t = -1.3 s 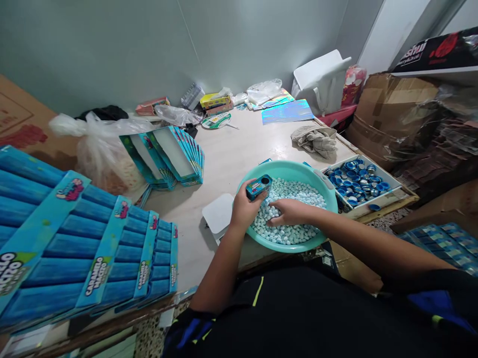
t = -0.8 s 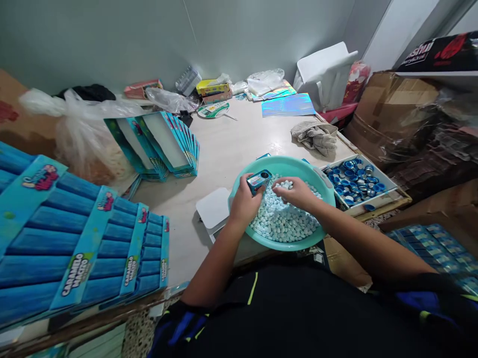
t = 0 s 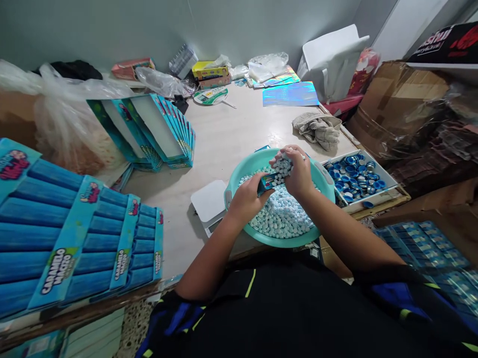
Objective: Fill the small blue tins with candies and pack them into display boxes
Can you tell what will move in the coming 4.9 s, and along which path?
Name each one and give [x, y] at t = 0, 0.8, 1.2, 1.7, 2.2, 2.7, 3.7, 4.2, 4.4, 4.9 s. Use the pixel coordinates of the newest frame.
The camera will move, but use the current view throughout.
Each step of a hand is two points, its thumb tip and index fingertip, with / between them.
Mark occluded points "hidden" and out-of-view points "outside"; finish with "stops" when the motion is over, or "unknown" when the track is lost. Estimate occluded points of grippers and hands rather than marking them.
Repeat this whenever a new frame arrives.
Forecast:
small blue candy tin: [268, 183] [264, 180] [265, 182] [258, 181] [258, 181] [258, 182] [249, 171] [253, 177] [262, 181] [267, 185]
left hand: [274, 190]/[270, 175] [275, 187]/[269, 173] [274, 186]/[267, 173] [268, 184]/[260, 172] [267, 185]/[259, 174] [267, 186]/[260, 173] [258, 176]/[250, 168] [262, 180]/[253, 171] [269, 188]/[262, 175] [272, 193]/[269, 179]
right hand: [285, 150]/[280, 152] [283, 151]/[277, 160] [282, 152]/[268, 168] [272, 162]/[263, 155] [268, 167]/[267, 172] [266, 172]/[266, 163] [257, 208]/[265, 192] [267, 174]/[275, 183] [281, 153]/[280, 163] [283, 155]/[280, 161]

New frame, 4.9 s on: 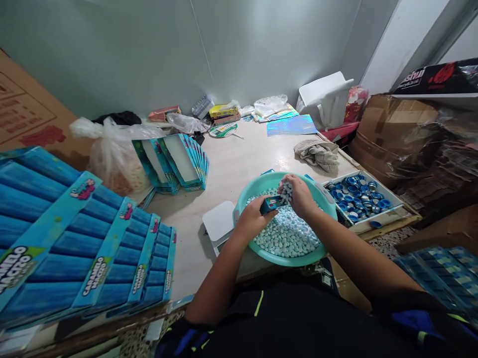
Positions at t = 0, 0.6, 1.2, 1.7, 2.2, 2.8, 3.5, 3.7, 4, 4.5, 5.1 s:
small blue candy tin: [273, 204] [264, 199] [262, 199] [261, 200] [226, 202] [211, 221] [216, 219] stops
left hand: [278, 211]/[275, 199] [270, 201]/[262, 192] [269, 204]/[262, 193] [268, 206]/[260, 194] [231, 205]/[221, 199] [195, 234]/[199, 215] [215, 228]/[207, 215] [187, 225]/[194, 216] [186, 221]/[192, 221] stops
right hand: [285, 177]/[284, 182] [279, 184]/[271, 185] [272, 190]/[271, 194] [271, 190]/[272, 194] [267, 200]/[269, 185] [276, 227]/[275, 224] [278, 225]/[280, 224] [281, 221]/[280, 223] [279, 223]/[279, 223] [280, 227]/[279, 223] [282, 220]/[283, 222]

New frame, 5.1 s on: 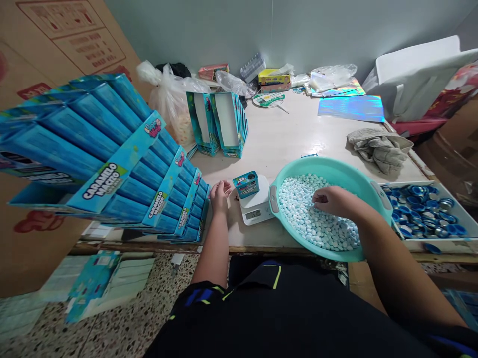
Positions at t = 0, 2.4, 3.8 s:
left hand: [223, 180]/[226, 183] [317, 220]/[321, 222] [307, 222]/[308, 217]
right hand: [316, 205]/[316, 208] [300, 195]/[296, 195] [300, 215]/[290, 212]

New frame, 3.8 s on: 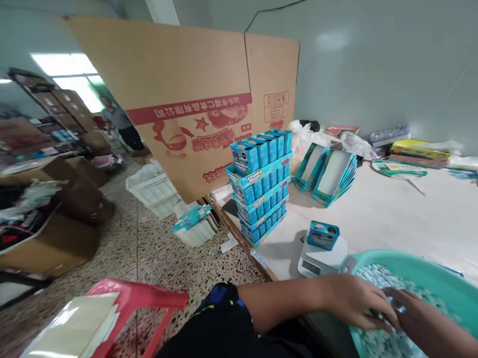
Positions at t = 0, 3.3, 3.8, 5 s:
left hand: [390, 334]/[394, 329] [377, 297]/[375, 289] [321, 218]/[320, 220] [306, 207]/[304, 208]
right hand: [380, 317]/[364, 298] [367, 305]/[368, 287] [370, 301]/[373, 294] [390, 287]/[384, 288]

